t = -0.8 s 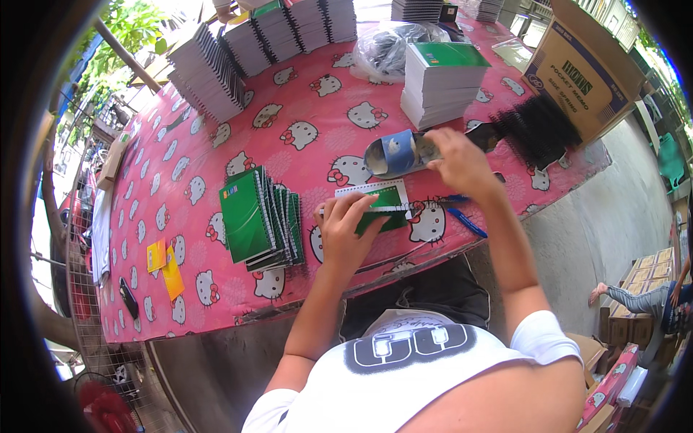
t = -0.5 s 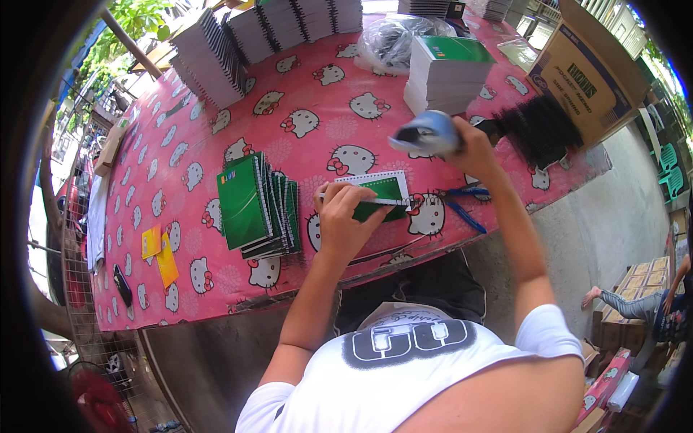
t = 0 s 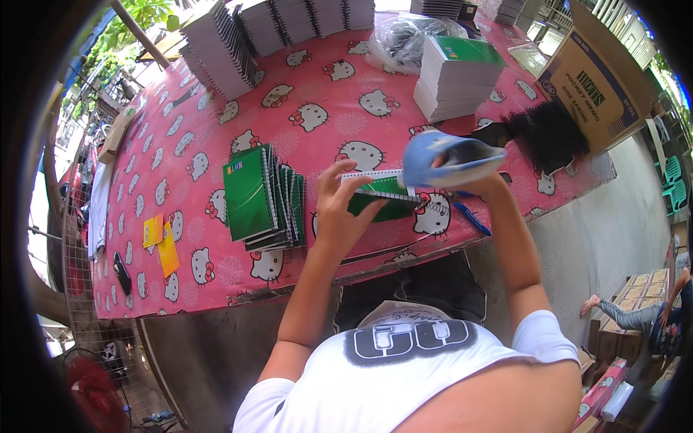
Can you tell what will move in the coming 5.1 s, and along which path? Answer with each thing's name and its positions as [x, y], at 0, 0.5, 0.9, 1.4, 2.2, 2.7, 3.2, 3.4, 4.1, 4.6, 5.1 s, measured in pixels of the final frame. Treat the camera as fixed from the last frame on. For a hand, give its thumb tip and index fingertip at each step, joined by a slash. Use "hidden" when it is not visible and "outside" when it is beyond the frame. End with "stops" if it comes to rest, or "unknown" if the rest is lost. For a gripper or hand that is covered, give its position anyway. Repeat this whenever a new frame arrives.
blue slide sandal: [453, 160] [391, 168] [431, 129] [456, 152] stops
blue-handled cutting pliers: [466, 210] [466, 210] [466, 210] [458, 203] [416, 239] [415, 243] [465, 204] [481, 196] stops
green spiral notebook: [381, 201] [379, 204] [379, 198] [363, 206] [368, 196] [372, 196] [241, 189] stops
green spiral notebook: [379, 182] [379, 182] [379, 182] [379, 182] [379, 182] [379, 182] [379, 182] [373, 195] [372, 206] [387, 208] [399, 203]
left hand: [380, 199]/[369, 176] [351, 194]/[340, 172] [350, 196]/[343, 179] [383, 231]/[381, 222] [390, 222]/[369, 221] [378, 227]/[376, 220] [218, 209]/[210, 220] [219, 214]/[196, 221] [355, 214]/[340, 177] [375, 209]/[372, 188] [381, 204]/[380, 197]
right hand: [431, 184]/[426, 166] [404, 170]/[395, 151] [451, 148]/[455, 126] [456, 214]/[464, 184] [411, 251]/[415, 221] [416, 232]/[410, 238] [454, 205]/[463, 184] [398, 194]/[399, 165] [409, 199]/[411, 170] [400, 215]/[400, 199] [509, 128]/[515, 125]

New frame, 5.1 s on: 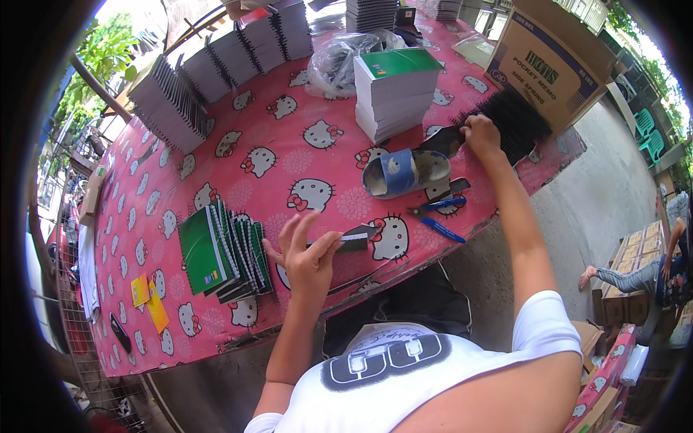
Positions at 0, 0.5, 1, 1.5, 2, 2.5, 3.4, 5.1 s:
blue slide sandal: [405, 173] [405, 173] [405, 173] [405, 173] [405, 173] [400, 164] [347, 225] [387, 180]
blue-handled cutting pliers: [432, 215] [432, 215] [432, 215] [432, 215] [432, 215] [432, 215] [432, 215] [355, 281]
green spiral notebook: [346, 239] [340, 244] [343, 244] [337, 248] [334, 250] [335, 252] [329, 255] [300, 240]
black spiral binding coil: hidden [405, 222] [386, 238] [380, 245] [362, 246] [383, 249] [365, 254] [327, 224]
left hand: [335, 240]/[332, 234] [345, 247]/[341, 235] [354, 252]/[343, 239] [354, 253]/[344, 241] [354, 256]/[344, 243] [358, 256]/[347, 242] [314, 252]/[307, 237] [316, 252]/[308, 254]
right hand: [461, 128]/[467, 123] [406, 216]/[399, 204] [385, 246]/[381, 235] [371, 249]/[372, 237] [362, 248]/[368, 242] [429, 183]/[431, 165] [371, 227]/[366, 206] [357, 268]/[351, 269]

